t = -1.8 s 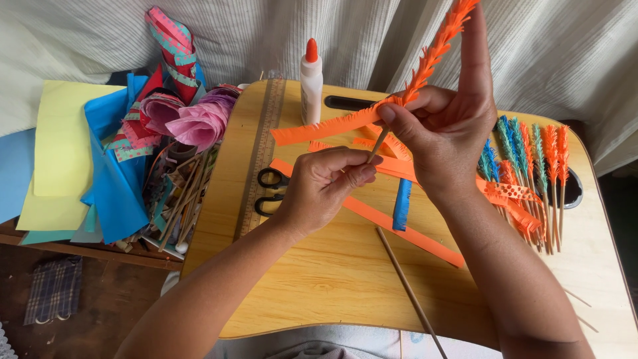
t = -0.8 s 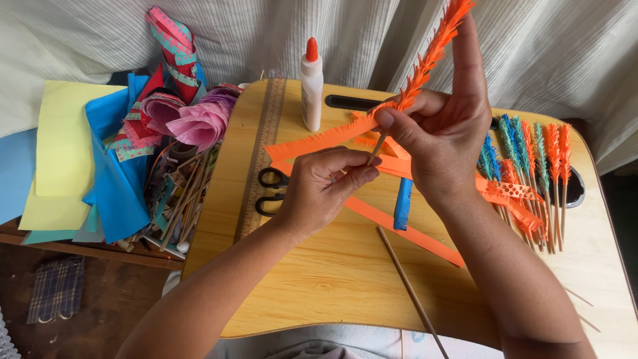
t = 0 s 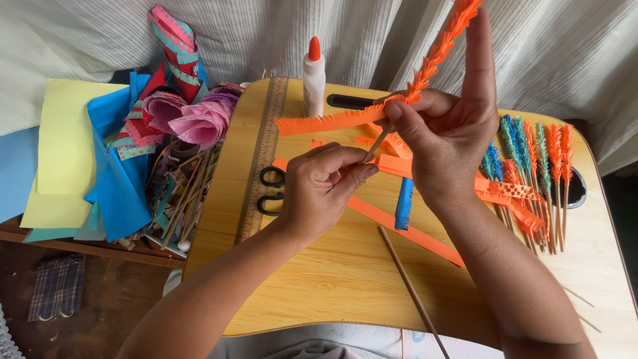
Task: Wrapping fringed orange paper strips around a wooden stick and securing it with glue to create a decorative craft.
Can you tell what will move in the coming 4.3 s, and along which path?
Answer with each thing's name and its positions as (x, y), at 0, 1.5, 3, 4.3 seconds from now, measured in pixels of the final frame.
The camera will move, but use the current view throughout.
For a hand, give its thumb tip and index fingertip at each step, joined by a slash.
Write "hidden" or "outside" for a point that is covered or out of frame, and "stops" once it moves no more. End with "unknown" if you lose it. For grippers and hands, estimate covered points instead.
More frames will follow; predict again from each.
wooden stick wrapped in fringed orange paper: (416, 87) (429, 82) (388, 98) (383, 105)
left hand: (374, 167)/(370, 163) (371, 164)/(379, 159) (341, 129)/(345, 123) (331, 120)/(334, 123)
right hand: (386, 100)/(486, 22) (399, 90)/(508, 13) (369, 114)/(413, 41) (344, 132)/(363, 129)

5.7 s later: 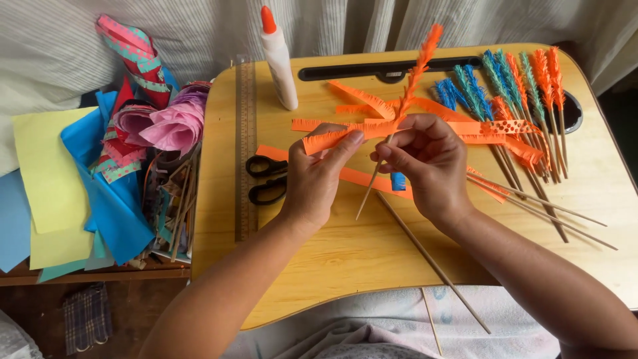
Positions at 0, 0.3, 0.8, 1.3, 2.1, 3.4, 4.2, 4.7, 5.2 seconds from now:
left hand: (364, 135)/(366, 140) (370, 136)/(370, 145) (379, 135)/(377, 142) (380, 137)/(378, 145) (379, 141)/(376, 147) (381, 149)/(376, 155) stops
right hand: (379, 148)/(396, 128) (387, 150)/(403, 130) (390, 150)/(402, 137) (396, 151)/(403, 141) (404, 145)/(401, 135) (411, 137)/(415, 125) (405, 147)/(409, 138) (408, 149)/(413, 141) (403, 152)/(405, 140)

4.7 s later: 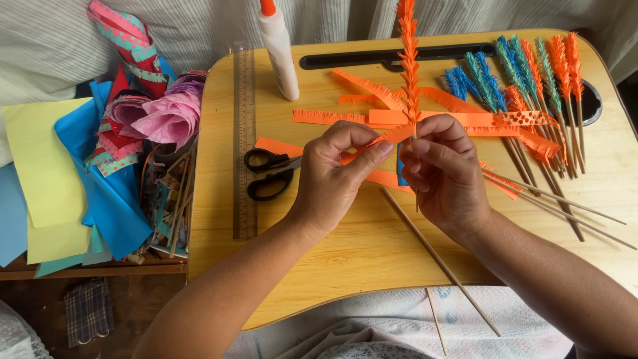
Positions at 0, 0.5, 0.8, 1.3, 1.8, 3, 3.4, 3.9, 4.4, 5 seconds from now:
wooden stick wrapped in fringed orange paper: (412, 100) (408, 99) (402, 102) (398, 103) (398, 104) (387, 106) stops
right hand: (416, 144)/(421, 135) (410, 147)/(412, 134) (410, 148)/(411, 136) (410, 145)/(412, 137) (404, 155)/(410, 142) (402, 151)/(405, 141) (402, 154)/(402, 148) (393, 168)/(397, 149) (393, 156)/(398, 140) (394, 154)/(400, 130)

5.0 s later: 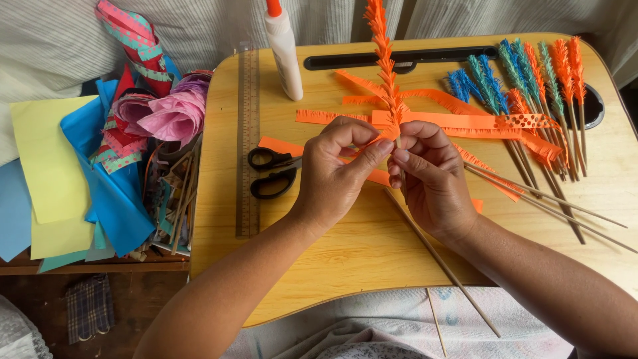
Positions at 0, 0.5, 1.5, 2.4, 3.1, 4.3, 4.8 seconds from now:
right hand: (397, 153)/(403, 130) (399, 151)/(406, 132) (397, 158)/(403, 147) (399, 154)/(403, 142) (399, 149)/(408, 135) (399, 151)/(406, 132) (400, 154)/(401, 137)

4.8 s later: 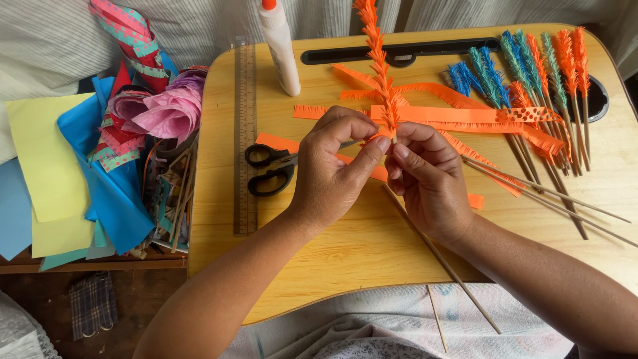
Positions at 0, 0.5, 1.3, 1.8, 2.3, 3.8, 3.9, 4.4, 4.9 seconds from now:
wooden stick wrapped in fringed orange paper: (388, 103) (385, 103) (383, 103) (384, 103) (381, 105) (387, 104) (390, 103) (401, 98) (388, 98)
left hand: (384, 137)/(378, 143) (385, 136)/(379, 142) (384, 139)/(378, 141) (384, 137)/(378, 142) (384, 136)/(378, 145) (389, 139)/(382, 144) (386, 137)/(384, 144) (368, 118)/(370, 114) (294, 58)/(234, 7)
right hand: (399, 149)/(399, 132) (397, 147)/(400, 128) (390, 149)/(396, 130) (393, 150)/(393, 130) (394, 149)/(394, 129) (393, 152)/(398, 132) (398, 149)/(400, 132) (406, 138)/(405, 126) (400, 141)/(403, 135)

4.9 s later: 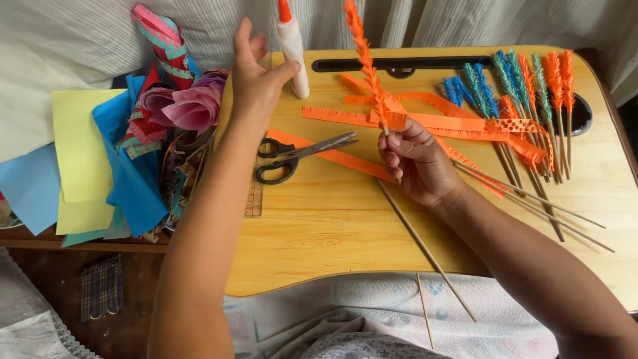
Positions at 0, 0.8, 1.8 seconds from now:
wooden stick wrapped in fringed orange paper: (379, 102) (382, 94) (390, 91)
white glue bottle with orange cap: (292, 50) (303, 37) outside
left hand: (297, 65)/(246, 20) (306, 75)/(296, 52) outside
right hand: (390, 140)/(392, 135) (392, 134)/(398, 123) (395, 123)/(404, 116)

